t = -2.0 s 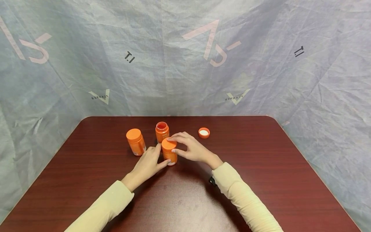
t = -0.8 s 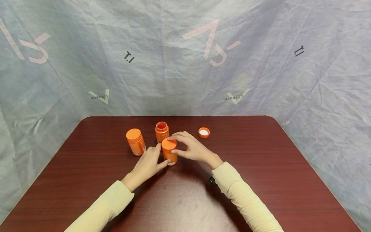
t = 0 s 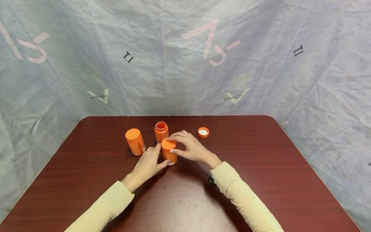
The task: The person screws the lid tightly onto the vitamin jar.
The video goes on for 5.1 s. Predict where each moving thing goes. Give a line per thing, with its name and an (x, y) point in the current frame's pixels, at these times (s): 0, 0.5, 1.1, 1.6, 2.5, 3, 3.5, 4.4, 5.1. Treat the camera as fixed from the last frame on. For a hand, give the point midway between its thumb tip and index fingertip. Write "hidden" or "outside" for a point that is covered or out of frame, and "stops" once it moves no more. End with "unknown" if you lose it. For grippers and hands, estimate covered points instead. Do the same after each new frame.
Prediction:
orange vitamin jar: (170, 155) (170, 155) (170, 156) (170, 156) (169, 154) (162, 155) (154, 155) (147, 154) (147, 154)
orange jar lid: (169, 144) (169, 144) (169, 144) (169, 144) (168, 143) (160, 144) (151, 145) (144, 145) (144, 144)
left hand: (167, 154) (167, 153) (167, 155) (167, 155) (166, 155) (159, 156) (151, 157) (143, 156) (141, 159)
right hand: (169, 147) (169, 147) (169, 147) (169, 147) (178, 139) (190, 132) (200, 128) (205, 132) (203, 132)

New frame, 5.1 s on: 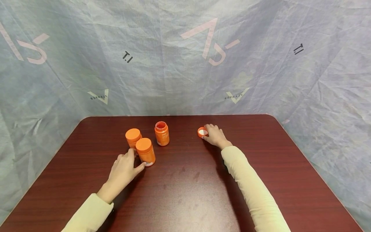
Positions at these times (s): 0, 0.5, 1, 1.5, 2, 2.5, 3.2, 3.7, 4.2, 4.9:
orange vitamin jar: (162, 134) (162, 134) (162, 134) (162, 134) (162, 134) (163, 134) (163, 134) (165, 137) (172, 141) (178, 145)
orange lid with white liner: (203, 132) (204, 132) (205, 129) (205, 127) (203, 126) (200, 126) (199, 126) (197, 127) (195, 128) (192, 130)
left hand: (141, 159) (139, 153) (143, 142) (152, 133) (157, 129) (160, 130) (161, 130) (165, 133) (171, 138) (178, 141)
right hand: (204, 131) (205, 132) (207, 130) (206, 128) (204, 127) (201, 127) (200, 127) (198, 128) (196, 129) (194, 131)

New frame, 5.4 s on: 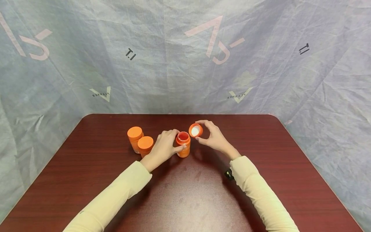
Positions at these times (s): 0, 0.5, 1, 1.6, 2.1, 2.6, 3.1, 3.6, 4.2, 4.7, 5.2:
orange lid with white liner: (196, 130) (196, 131) (196, 131) (195, 132) (194, 132) (192, 133) (191, 134) (189, 135) stops
right hand: (196, 131) (197, 132) (196, 131) (196, 132) (195, 132) (193, 133) (192, 136) (191, 138) stops

